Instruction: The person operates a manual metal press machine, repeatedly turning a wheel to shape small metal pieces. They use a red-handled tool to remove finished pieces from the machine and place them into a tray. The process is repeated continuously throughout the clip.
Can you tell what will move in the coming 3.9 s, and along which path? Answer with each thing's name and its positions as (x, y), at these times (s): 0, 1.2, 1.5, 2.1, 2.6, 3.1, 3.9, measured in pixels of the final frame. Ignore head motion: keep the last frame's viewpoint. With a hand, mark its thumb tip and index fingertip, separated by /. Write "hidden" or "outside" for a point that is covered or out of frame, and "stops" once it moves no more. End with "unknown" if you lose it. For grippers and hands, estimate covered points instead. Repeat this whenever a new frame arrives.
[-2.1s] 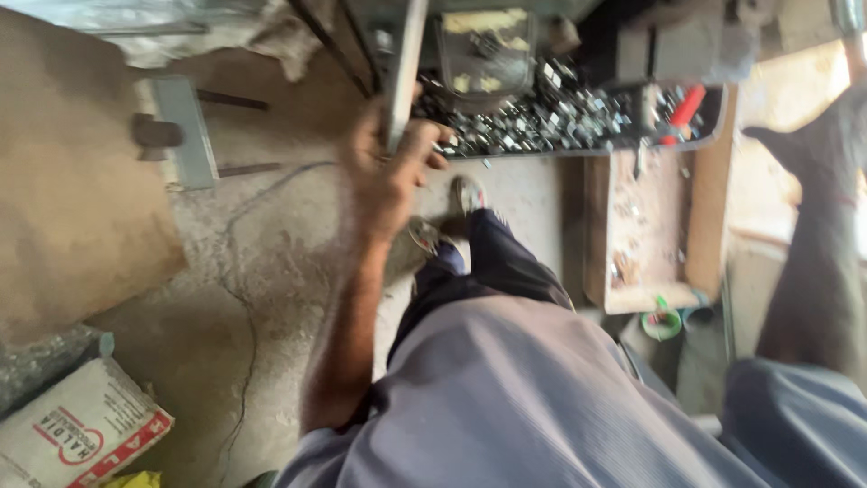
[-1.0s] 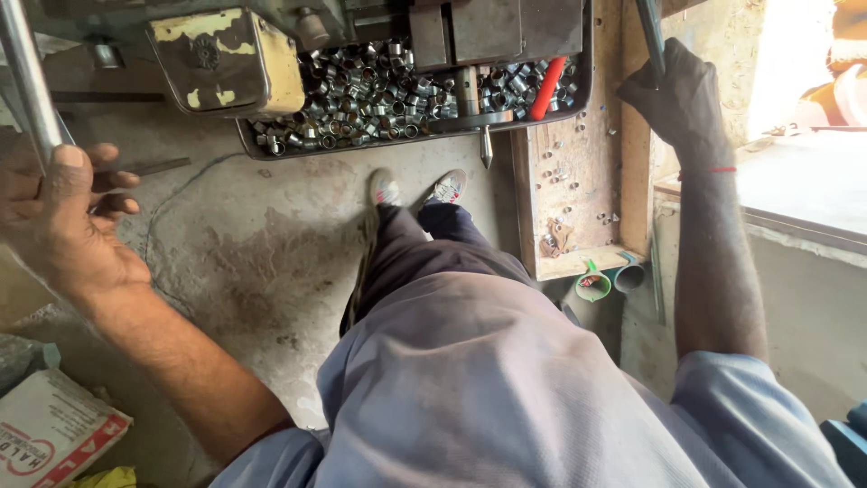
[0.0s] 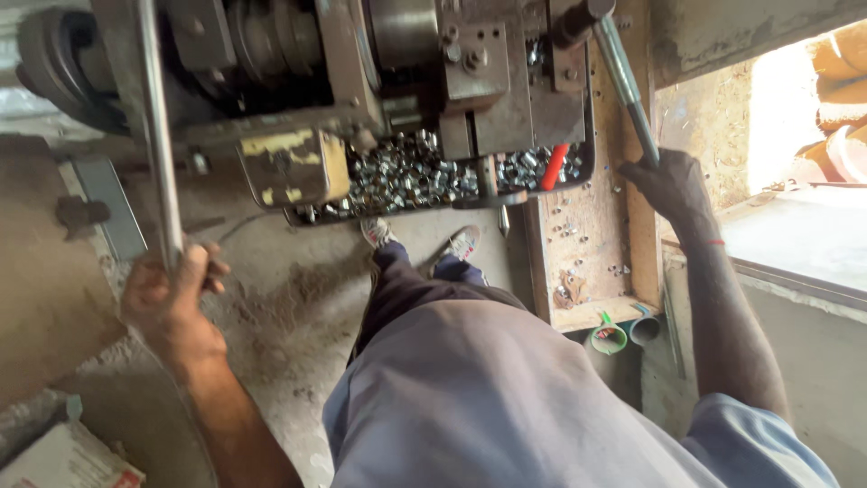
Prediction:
long steel lever with red thread: (157, 115) (192, 110) (170, 122) (185, 121) (138, 128) (158, 114) (143, 122)
grey lever with round black hub: (627, 89) (618, 47) (627, 55) (638, 53) (648, 37) (669, 22) (667, 16)
left hand: (194, 247)/(178, 238) (241, 276)/(244, 263) (110, 300)/(132, 276) (122, 285)/(145, 269) (183, 308)/(153, 286) (192, 276)/(173, 253) (159, 280)/(129, 270)
right hand: (624, 167)/(638, 176) (630, 180)/(647, 190) (624, 182)/(637, 188) (618, 180)/(631, 186) (600, 165)/(616, 166) (605, 120)/(615, 116) (575, 141)/(623, 72)

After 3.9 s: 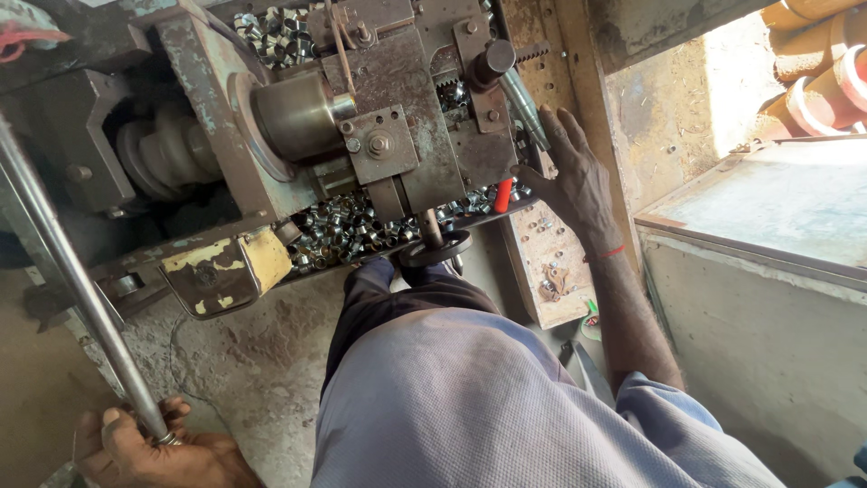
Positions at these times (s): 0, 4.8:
grey lever with round black hub: (534, 127) (586, 162)
right hand: (517, 176)/(551, 105) (517, 226)/(492, 266)

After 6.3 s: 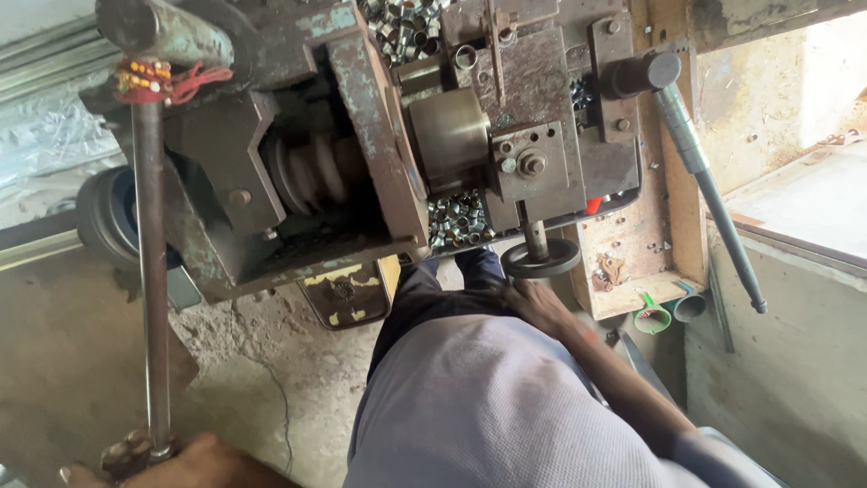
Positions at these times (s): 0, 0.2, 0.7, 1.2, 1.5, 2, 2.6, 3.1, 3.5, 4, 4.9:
long steel lever with red thread: (154, 278) (160, 282) (176, 282) (166, 284) (161, 285) (161, 279) (175, 268) (154, 287) (157, 273) (161, 281) (156, 288)
left hand: (124, 458)/(76, 476) (123, 462)/(75, 479) (142, 465)/(98, 475) unknown
right hand: (520, 287)/(518, 284) (539, 270)/(538, 257) (540, 269)/(539, 253) (511, 277)/(509, 270) (553, 268)/(549, 259) (593, 257)/(564, 259) (614, 247)/(580, 279) (600, 236)/(569, 271) (507, 270)/(512, 269) (527, 271)/(527, 265) (543, 279)/(535, 285)

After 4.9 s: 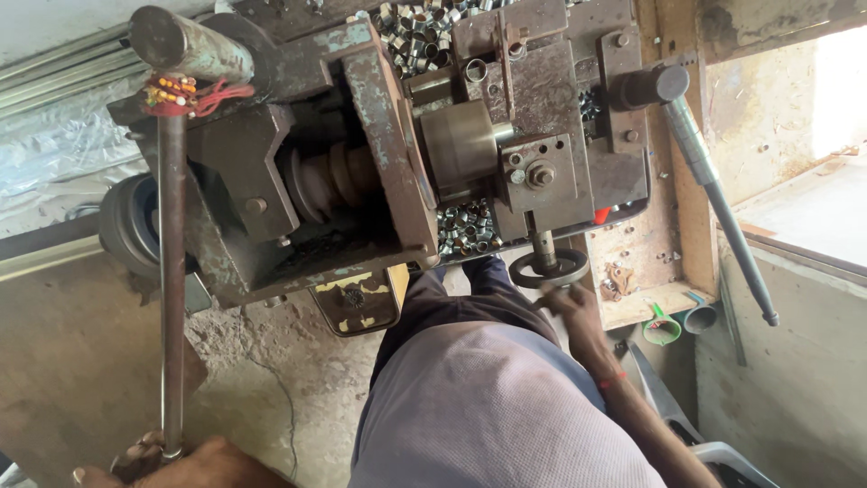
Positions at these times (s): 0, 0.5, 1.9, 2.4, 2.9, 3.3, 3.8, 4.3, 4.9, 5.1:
right hand: (551, 285)/(543, 290) (615, 251)/(587, 285) (546, 273)/(540, 263) (565, 274)/(560, 272) (608, 259)/(572, 265) (613, 254)/(585, 287) (581, 271)/(564, 298) (566, 287)/(556, 296) (515, 288)/(520, 288) (566, 281)/(559, 271)

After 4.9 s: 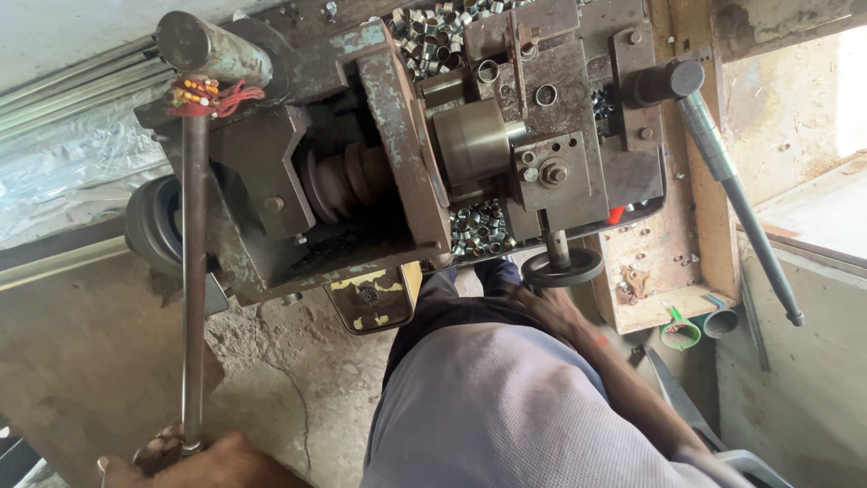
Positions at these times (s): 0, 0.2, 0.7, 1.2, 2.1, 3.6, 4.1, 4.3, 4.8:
long steel lever with red thread: (194, 282) (196, 287) (232, 277) (194, 289) (191, 283) (195, 288) (191, 290) (192, 286) (196, 283)
black handwheel with crank: (562, 266) (562, 271) (586, 271) (561, 272) stops
left hand: (124, 454)/(145, 443) (120, 455)/(141, 443) (140, 453)/(155, 442) (117, 450)/(136, 441) (121, 441)/(156, 437) (130, 444)/(130, 441) (132, 447)/(120, 447) (134, 456)/(106, 459) (152, 453)/(108, 464)
right hand: (529, 290)/(534, 290) (580, 283)/(573, 274) (639, 260)/(605, 270) (626, 252)/(601, 286) (589, 277)/(582, 272) (622, 253)/(594, 277) (624, 250)/(597, 289) (624, 251)/(596, 291) (598, 268)/(575, 287)

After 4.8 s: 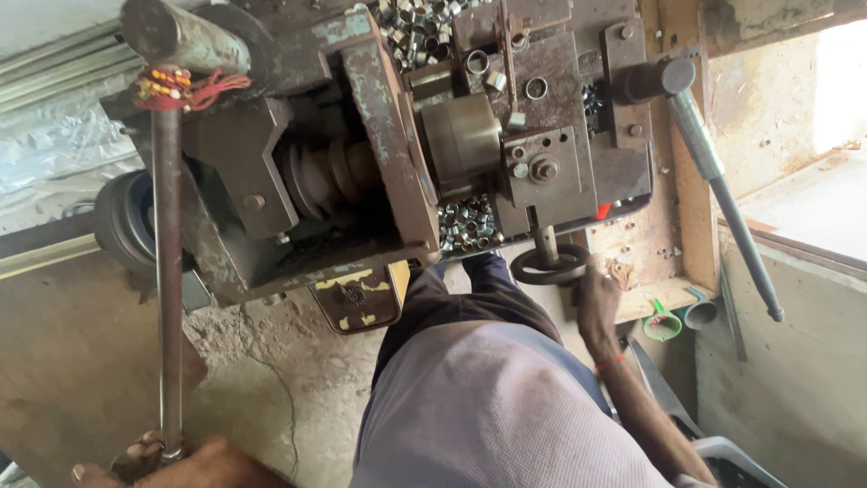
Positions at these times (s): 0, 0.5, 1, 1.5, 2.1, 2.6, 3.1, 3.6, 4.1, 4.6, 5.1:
left hand: (124, 460)/(75, 474) (120, 459)/(73, 470) (126, 464)/(81, 471) (111, 464)/(79, 479) (78, 479)/(106, 459) (110, 474)/(101, 454) unknown
right hand: (586, 262)/(563, 281) (563, 287)/(552, 296) (525, 272)/(527, 260) (521, 292)/(521, 281) (611, 243)/(588, 281) (601, 250)/(574, 279) (572, 280)/(563, 278) (530, 275)/(535, 264) (522, 283)/(527, 286) (611, 242)/(581, 275) (615, 241)/(585, 279)

